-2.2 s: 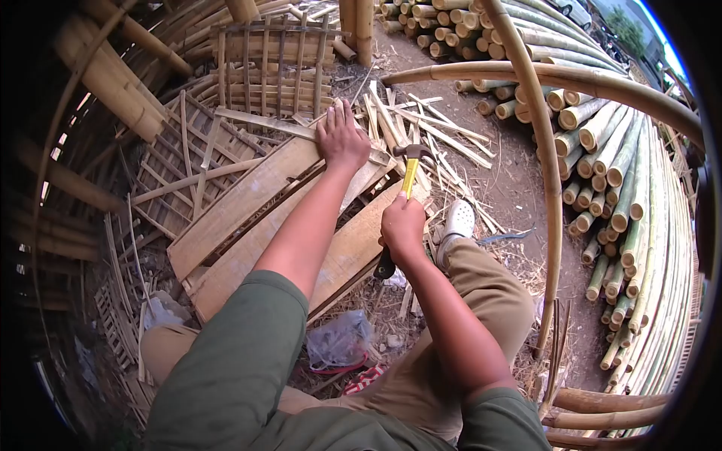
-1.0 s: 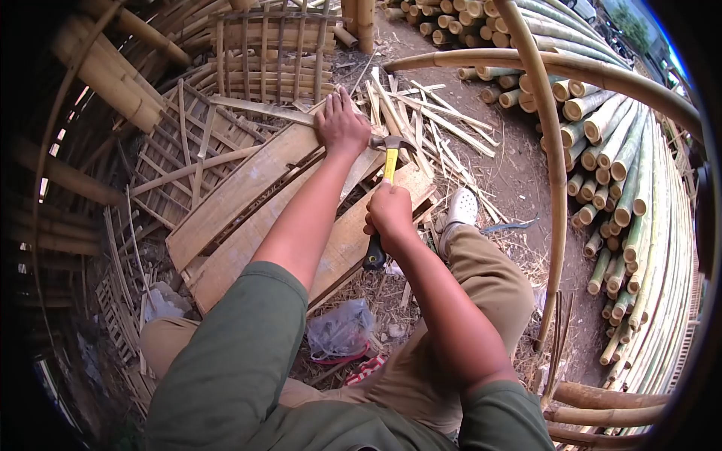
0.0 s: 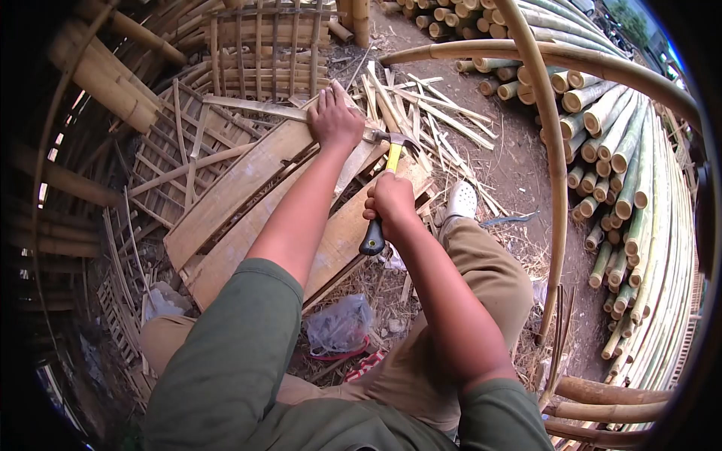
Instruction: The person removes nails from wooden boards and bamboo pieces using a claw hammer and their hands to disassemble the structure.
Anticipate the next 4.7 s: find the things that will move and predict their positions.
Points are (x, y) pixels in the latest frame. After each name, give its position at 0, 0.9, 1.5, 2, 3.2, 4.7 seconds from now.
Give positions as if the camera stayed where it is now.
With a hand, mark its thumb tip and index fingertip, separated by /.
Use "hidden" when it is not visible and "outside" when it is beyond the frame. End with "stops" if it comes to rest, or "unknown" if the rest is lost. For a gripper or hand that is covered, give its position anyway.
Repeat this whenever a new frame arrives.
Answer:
claw hammer with yellow and black handle: (391, 166) (390, 154) (388, 153) (439, 116) (394, 146) (399, 146)
right hand: (392, 168)/(382, 183) (390, 169)/(398, 182) (388, 173)/(397, 183) (421, 136)/(424, 147) (394, 164)/(402, 175) (399, 161)/(403, 173)

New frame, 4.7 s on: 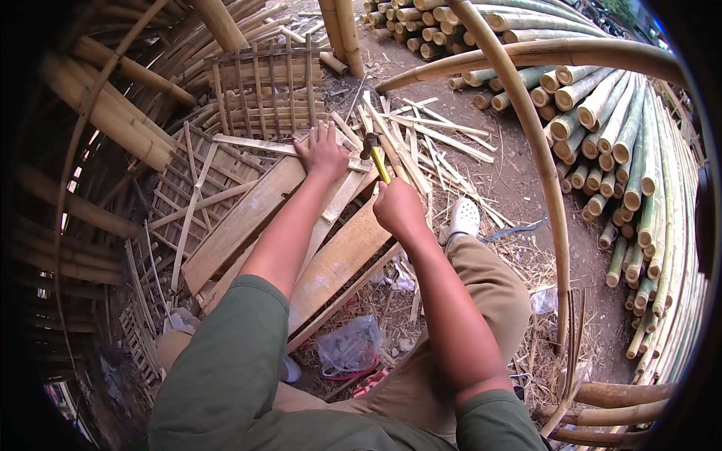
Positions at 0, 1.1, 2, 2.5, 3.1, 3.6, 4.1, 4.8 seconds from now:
claw hammer with yellow and black handle: (381, 171) (398, 163) (378, 156) (374, 175) (366, 209) (386, 235) (386, 235) hidden
frame of nailed bamboo slats: (276, 148) (289, 152) (251, 175) (280, 200) (338, 192) (326, 186) (337, 191) (350, 191)
left hand: (338, 144)/(328, 121) (368, 177)/(353, 150) (258, 186)/(279, 130) (302, 204)/(296, 149) (344, 207)/(340, 190) (325, 212)/(317, 189) (333, 216)/(326, 197) (355, 245)/(353, 237)
right hand: (381, 185)/(388, 196) (394, 187)/(399, 191) (374, 174)/(379, 188) (371, 194)/(380, 201) (384, 219)/(386, 220) (357, 179)/(348, 138) (345, 182)/(336, 164) (375, 227)/(400, 223)

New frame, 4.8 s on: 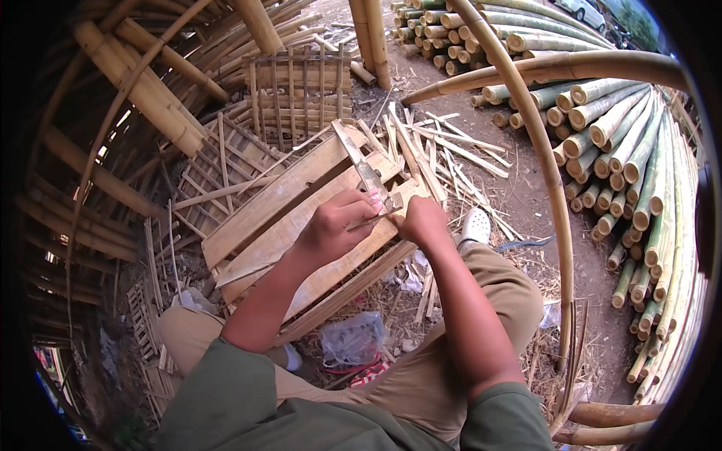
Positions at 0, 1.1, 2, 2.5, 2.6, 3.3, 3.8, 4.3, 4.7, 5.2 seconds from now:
claw hammer with yellow and black handle: hidden (443, 219) (449, 212) (452, 226) (456, 220) (450, 216) (437, 222) (426, 225) (424, 224) (428, 217)
frame of nailed bamboo slats: (370, 180) (352, 160) stops
left hand: (370, 223)/(369, 215) (392, 190)/(388, 169) (393, 191)/(388, 170) unknown
right hand: (389, 218)/(412, 217) (453, 229)/(459, 244) (449, 215)/(460, 216) (440, 223)/(440, 216) (441, 217)/(442, 211) (444, 221)/(445, 215) (436, 219)/(439, 238) (426, 230)/(433, 241) (423, 235)/(428, 241) (423, 222)/(431, 236)

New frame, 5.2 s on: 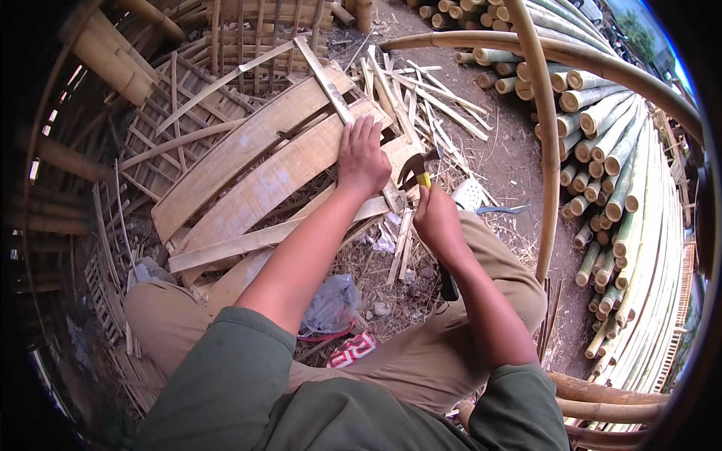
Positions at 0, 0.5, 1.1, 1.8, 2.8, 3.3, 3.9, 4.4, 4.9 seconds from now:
claw hammer with yellow and black handle: (424, 183) (416, 191) (418, 196) (411, 202) (415, 199) (428, 213) (432, 201) (462, 179) (434, 204)
right hand: (420, 188)/(425, 204) (415, 197)/(423, 206) (414, 203)/(421, 210) (409, 211)/(420, 216) (413, 209)/(423, 214) (420, 212)/(423, 222) (425, 197)/(437, 211) (454, 173)/(456, 196) (427, 202)/(433, 218)

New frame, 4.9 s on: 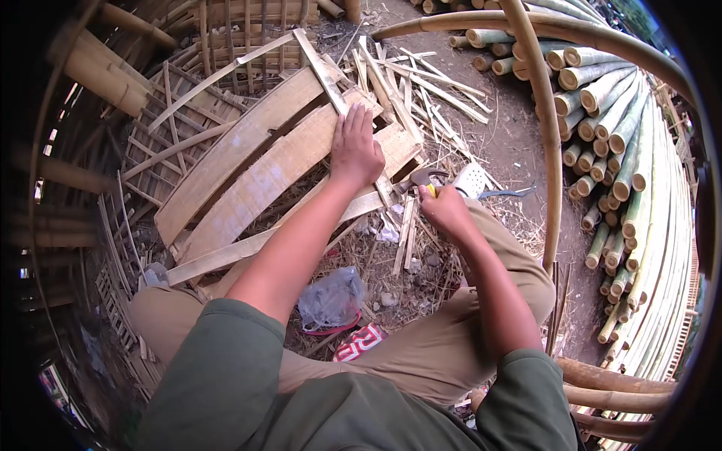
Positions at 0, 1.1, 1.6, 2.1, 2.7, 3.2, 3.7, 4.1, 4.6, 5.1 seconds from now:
claw hammer with yellow and black handle: (431, 191) (417, 201) (412, 207) (417, 184) (413, 179) (427, 164) (423, 175) (458, 131) (463, 113) (454, 95)
frame of nailed bamboo slats: (337, 101) (342, 99) (340, 96) (338, 97) (330, 84) (329, 83) (329, 84) (346, 98) (356, 121) (291, 76)
left hand: (372, 138)/(367, 108) (371, 136)/(368, 105) (372, 135)/(369, 105) (368, 128)/(364, 102) (369, 114)/(358, 90) (368, 111)/(357, 86) (368, 111)/(356, 86) (406, 146)/(392, 111) (375, 188)/(387, 149) (302, 93)/(285, 63)
right hand: (423, 189)/(431, 205) (415, 207)/(420, 209) (410, 214)/(417, 216) (388, 193)/(407, 193) (412, 181)/(419, 187) (420, 171)/(427, 178) (422, 181)/(427, 185) (453, 134)/(455, 149) (456, 112)/(456, 130) (447, 95)/(445, 113)

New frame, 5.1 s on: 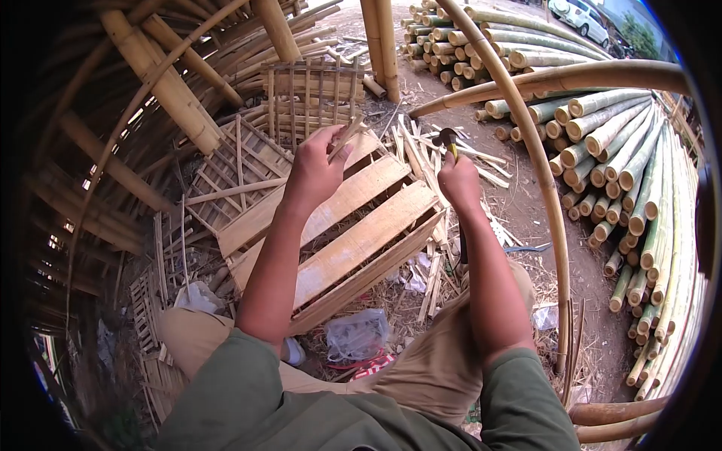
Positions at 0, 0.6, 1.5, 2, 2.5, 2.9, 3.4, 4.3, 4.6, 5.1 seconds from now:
claw hammer with yellow and black handle: (453, 152) (410, 147) (355, 137) (352, 133) (370, 139) (368, 143) (364, 146) (374, 150) (397, 159) (426, 182)
frame of nailed bamboo slats: (344, 138) (314, 138) (303, 168) (307, 167) (342, 175) (335, 171) (339, 168) (349, 172) (370, 181) (386, 197)
left hand: (350, 145)/(341, 128) (312, 150)/(300, 136) (303, 182)/(289, 161) (307, 183)/(289, 161) (338, 191)/(316, 187) (339, 182)/(324, 166) (343, 172)/(330, 165) (353, 180)/(341, 178) (329, 237)/(324, 201) (341, 339)/(343, 335)
right hand: (447, 152)/(450, 167) (402, 148)/(406, 161) (324, 145)/(343, 146) (316, 152)/(345, 143) (343, 179)/(368, 151) (341, 177)/(369, 156) (345, 156)/(360, 152) (362, 165)/(364, 156) (390, 144)/(389, 142) (414, 158)/(417, 165)

